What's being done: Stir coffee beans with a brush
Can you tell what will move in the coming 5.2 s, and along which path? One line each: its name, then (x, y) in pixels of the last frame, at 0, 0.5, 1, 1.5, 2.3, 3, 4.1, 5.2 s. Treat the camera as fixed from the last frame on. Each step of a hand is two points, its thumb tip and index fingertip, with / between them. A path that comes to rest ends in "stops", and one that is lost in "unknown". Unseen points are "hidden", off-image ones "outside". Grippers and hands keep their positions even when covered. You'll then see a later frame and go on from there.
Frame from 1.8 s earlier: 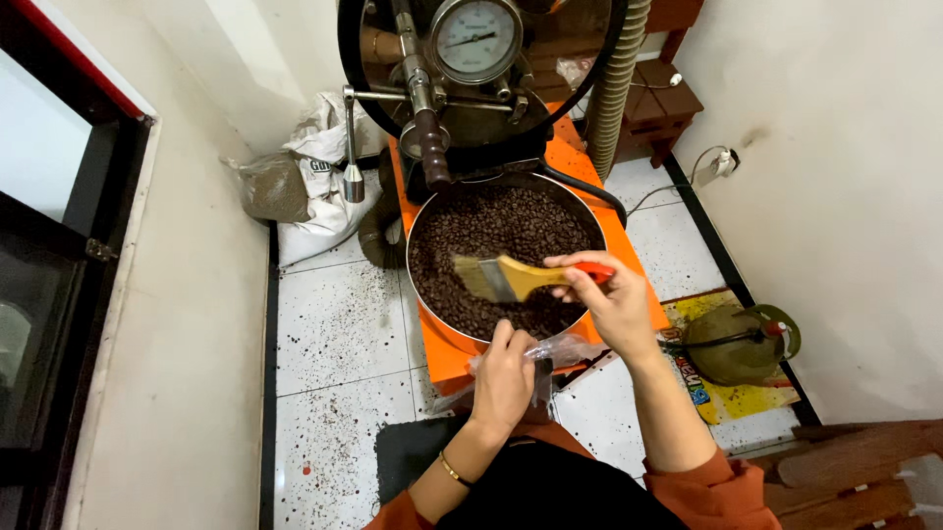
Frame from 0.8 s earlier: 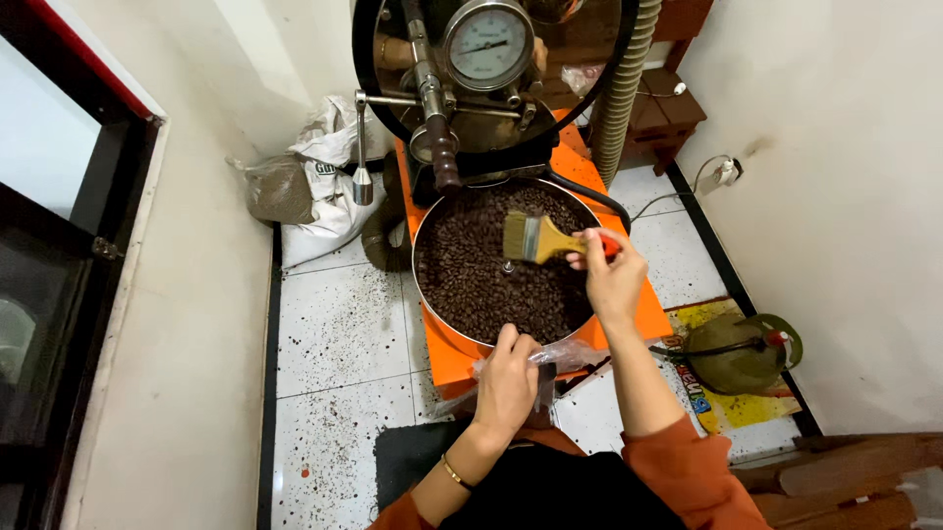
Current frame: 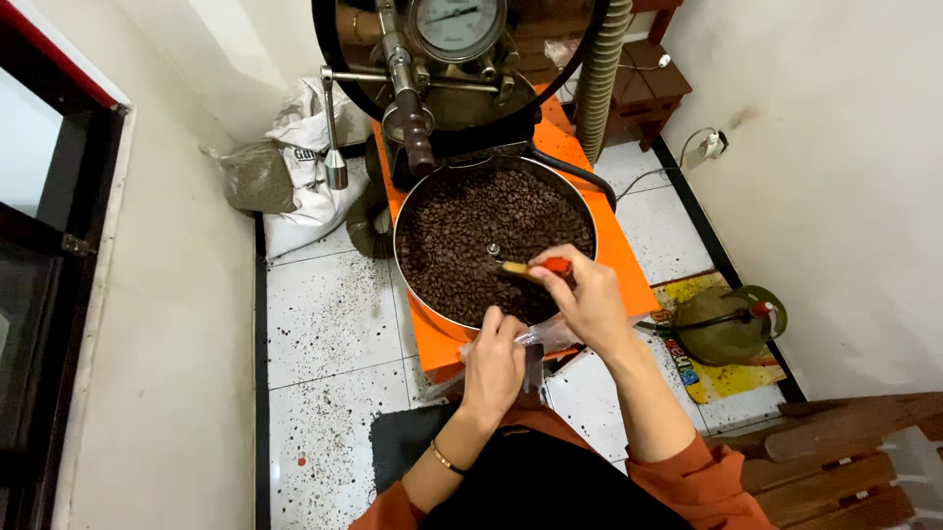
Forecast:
wooden paintbrush with red handle tip: (525, 271) (533, 213) (469, 234) (512, 274) (543, 247) (526, 200) (530, 264) (544, 259)
right hand: (528, 271)/(533, 263) (546, 230)/(548, 218) (489, 237)/(488, 229) (535, 277)/(532, 274) (553, 263)/(556, 250) (549, 213)/(546, 206) (556, 267)/(551, 263) (570, 255)/(567, 250)

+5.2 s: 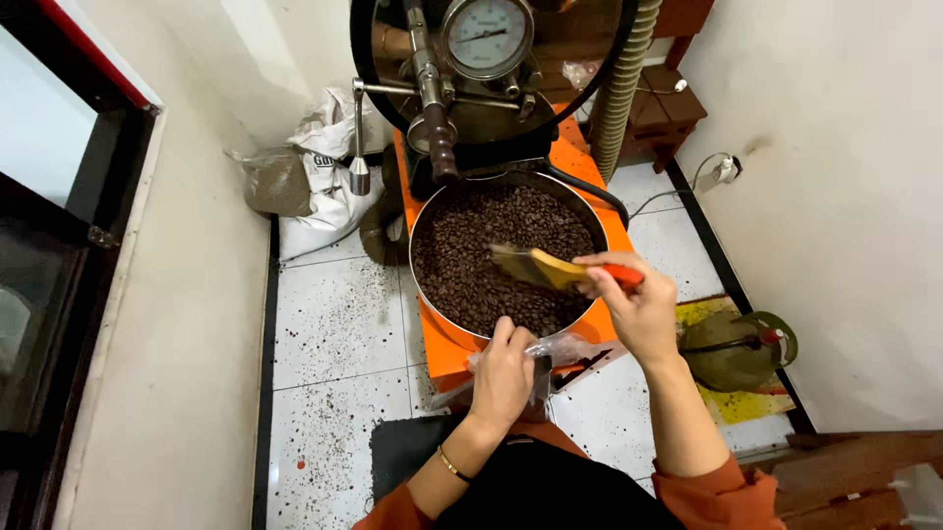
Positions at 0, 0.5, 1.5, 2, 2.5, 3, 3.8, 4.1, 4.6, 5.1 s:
wooden paintbrush with red handle tip: (558, 271) (498, 269) (568, 230) (543, 300) (567, 238) (487, 245) (582, 266) (573, 246) (552, 298) (544, 227)
right hand: (585, 269)/(581, 264) (531, 243)/(525, 248) (576, 253)/(578, 243) (553, 322)/(554, 312) (574, 258)/(573, 252) (507, 254)/(505, 243) (619, 258)/(615, 258) (574, 268)/(578, 255) (570, 312)/(564, 310) (557, 244)/(556, 236)

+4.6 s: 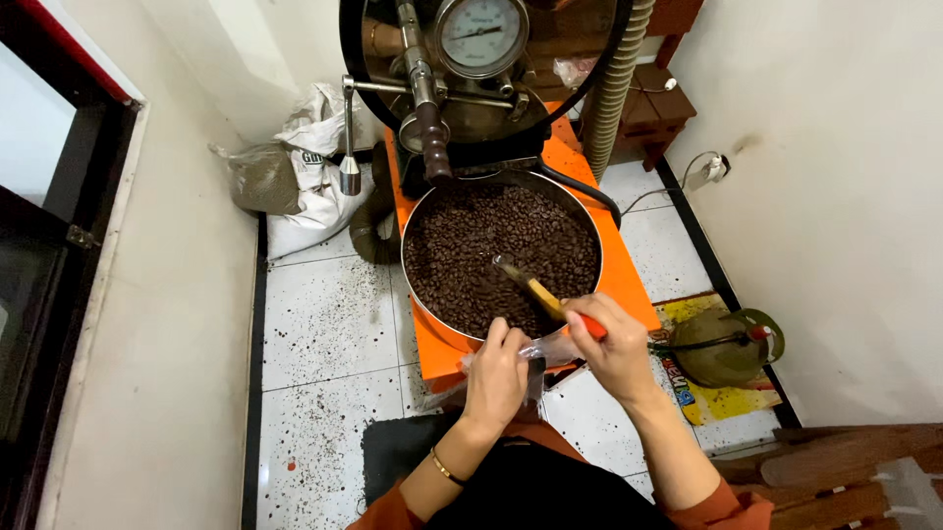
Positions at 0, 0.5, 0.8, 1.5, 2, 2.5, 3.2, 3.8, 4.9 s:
wooden paintbrush with red handle tip: (547, 299) (538, 227) (482, 238) (535, 288) (568, 241) (477, 252) (570, 252) (556, 289) (534, 271)
right hand: (565, 312)/(559, 310) (551, 244)/(550, 236) (511, 240)/(507, 234) (567, 288)/(561, 290) (602, 252)/(592, 247) (503, 251)/(495, 247) (614, 245)/(607, 246) (590, 255)/(583, 263) (541, 286)/(546, 277)

